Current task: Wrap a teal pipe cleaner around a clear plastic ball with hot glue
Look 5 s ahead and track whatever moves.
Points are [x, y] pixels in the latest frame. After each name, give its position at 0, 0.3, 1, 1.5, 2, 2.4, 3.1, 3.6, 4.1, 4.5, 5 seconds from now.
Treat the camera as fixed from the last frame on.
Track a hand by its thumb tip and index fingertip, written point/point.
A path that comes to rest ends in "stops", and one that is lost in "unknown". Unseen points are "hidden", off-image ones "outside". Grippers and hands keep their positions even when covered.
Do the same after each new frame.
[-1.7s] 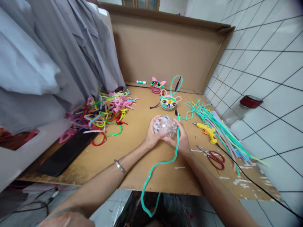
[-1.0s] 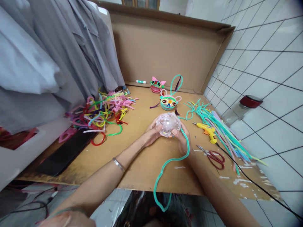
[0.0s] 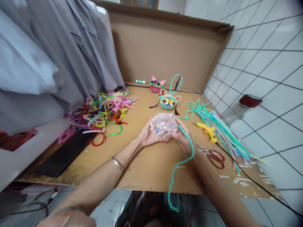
clear plastic ball: [164, 126] [168, 127] [166, 129] [168, 130] [166, 132] [165, 135] [164, 133] [161, 129] [160, 129] [159, 127] [161, 130]
long teal pipe cleaner: [182, 162] [193, 159] [190, 158] [192, 157] [192, 157] [193, 158] [182, 165] [173, 169] [173, 169] [174, 170] [185, 154]
left hand: [154, 116]/[168, 122] [158, 121]/[161, 115] [166, 130]/[159, 124] [163, 127]/[161, 120] [163, 131]/[165, 115] [162, 138]/[169, 120] [163, 132]/[165, 120] [158, 126]/[160, 116] [158, 126]/[159, 116] [156, 125]/[158, 115] [158, 129]/[162, 116]
right hand: [172, 135]/[172, 116] [179, 134]/[173, 116] [173, 135]/[169, 122] [176, 133]/[172, 120] [176, 136]/[172, 120] [177, 138]/[171, 121] [175, 126]/[170, 120] [179, 131]/[173, 121] [185, 125]/[182, 123] [172, 136]/[167, 136] [184, 124]/[181, 122]

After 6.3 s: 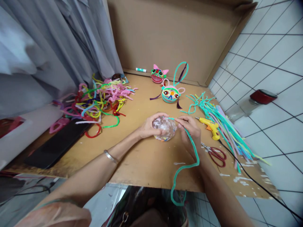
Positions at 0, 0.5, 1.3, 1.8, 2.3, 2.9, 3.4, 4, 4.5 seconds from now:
clear plastic ball: [164, 128] [163, 128] [160, 122] [162, 125] stops
long teal pipe cleaner: [194, 165] [187, 173] [167, 163] stops
yellow hot glue gun: [211, 126] [211, 126] [211, 126] [209, 125] [202, 106] [184, 109] stops
left hand: [166, 134]/[167, 118] [166, 135]/[168, 118] [159, 123]/[158, 109] [160, 127]/[162, 111] [160, 128]/[163, 111] [160, 130]/[162, 110] [161, 132]/[164, 111] stops
right hand: [180, 124]/[173, 120] [174, 128]/[169, 122] [184, 120]/[178, 112] [203, 125]/[213, 129] [197, 113]/[200, 112] [182, 116]/[187, 112] [182, 116]/[187, 112] stops

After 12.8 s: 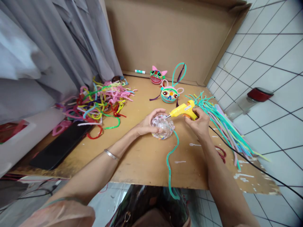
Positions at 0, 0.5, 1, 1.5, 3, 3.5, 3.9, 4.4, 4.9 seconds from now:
clear plastic ball: [162, 126] [163, 126] [162, 126] [162, 126] [143, 108] [141, 107] [143, 108] [145, 109] [150, 114]
yellow hot glue gun: [184, 110] [184, 109] [184, 110] [199, 113] [205, 125] stops
left hand: [162, 133]/[165, 112] [162, 133]/[165, 112] [162, 133]/[165, 112] [162, 132]/[164, 112] [135, 104]/[140, 93] [132, 103]/[138, 92] [134, 104]/[139, 94] [138, 106]/[143, 95] [144, 112]/[148, 100]
right hand: [186, 117]/[189, 114] [185, 117]/[189, 114] [186, 117]/[190, 114] [197, 117]/[200, 117] [163, 125]/[156, 120] [160, 126]/[146, 124] [154, 128]/[141, 126] [144, 144]/[143, 148] [174, 114]/[171, 119]

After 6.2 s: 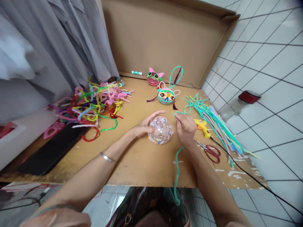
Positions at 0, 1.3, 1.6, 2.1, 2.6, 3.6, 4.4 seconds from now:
long teal pipe cleaner: [177, 159] [216, 165] [209, 170] [202, 174] [206, 170] [181, 180] [192, 173]
right hand: [177, 118]/[171, 115] [180, 115]/[178, 112] [174, 120]/[171, 119] [172, 123]/[169, 123] [172, 122]/[173, 122] [168, 132]/[163, 135] [169, 127]/[168, 125]

